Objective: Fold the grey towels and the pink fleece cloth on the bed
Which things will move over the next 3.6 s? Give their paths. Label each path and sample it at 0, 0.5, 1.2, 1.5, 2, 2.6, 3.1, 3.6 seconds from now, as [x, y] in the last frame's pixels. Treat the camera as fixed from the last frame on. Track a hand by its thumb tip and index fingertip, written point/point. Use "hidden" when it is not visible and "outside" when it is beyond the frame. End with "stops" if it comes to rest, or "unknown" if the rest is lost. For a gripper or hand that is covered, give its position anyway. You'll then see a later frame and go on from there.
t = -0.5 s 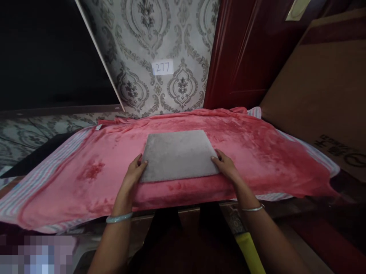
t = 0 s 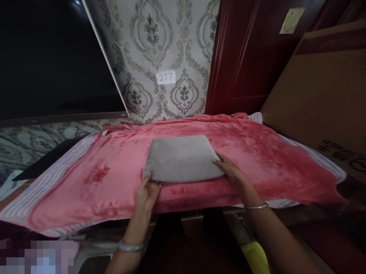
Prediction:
folded grey towel: [182, 158] [178, 164] [168, 179] [166, 186] [154, 199] [154, 198] [159, 191] [183, 166]
left hand: [151, 172]/[151, 168] [154, 170]/[149, 161] [147, 186]/[143, 182] [147, 190]/[145, 186] [132, 200]/[133, 201] [131, 201]/[132, 200] [130, 182]/[132, 178] [162, 160]/[161, 157]
right hand: [213, 161]/[210, 154] [210, 172]/[205, 161] [182, 150]/[181, 144] [177, 156]/[180, 156] [171, 167]/[169, 168] [172, 167]/[164, 163] [185, 167]/[176, 157] [207, 163]/[204, 161]

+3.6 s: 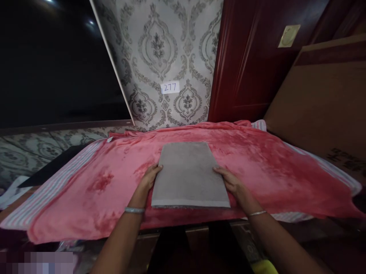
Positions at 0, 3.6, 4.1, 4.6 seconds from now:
left hand: [166, 168]/[166, 165] outside unknown

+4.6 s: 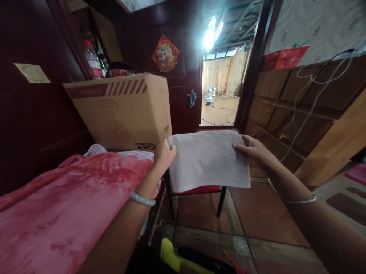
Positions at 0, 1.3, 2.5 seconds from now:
folded grey towel: [209, 160] [205, 161] [199, 170]
left hand: [173, 146]/[172, 145] [194, 167]/[190, 139] outside
right hand: [231, 145]/[230, 138] [210, 155]/[208, 136] [116, 258]/[104, 250]

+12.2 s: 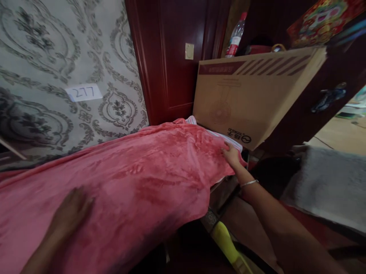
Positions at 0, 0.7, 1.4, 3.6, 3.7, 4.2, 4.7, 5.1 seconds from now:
pink fleece cloth: [106, 194] [115, 183] [120, 206] stops
right hand: [222, 150]/[223, 143] [235, 143]/[235, 142] [200, 154]/[201, 148] [153, 174]/[150, 169] [146, 176]/[144, 171] [137, 186]/[135, 177] stops

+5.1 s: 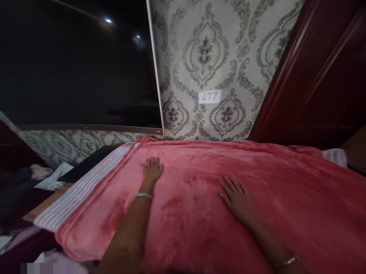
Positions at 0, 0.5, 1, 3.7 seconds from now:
pink fleece cloth: [203, 202] [203, 202] [203, 202] [201, 180]
left hand: [162, 165]/[159, 159] [162, 165]/[159, 160] [154, 151]/[156, 149] [150, 139]/[150, 140]
right hand: [222, 194]/[219, 182] [197, 170]/[195, 164] stops

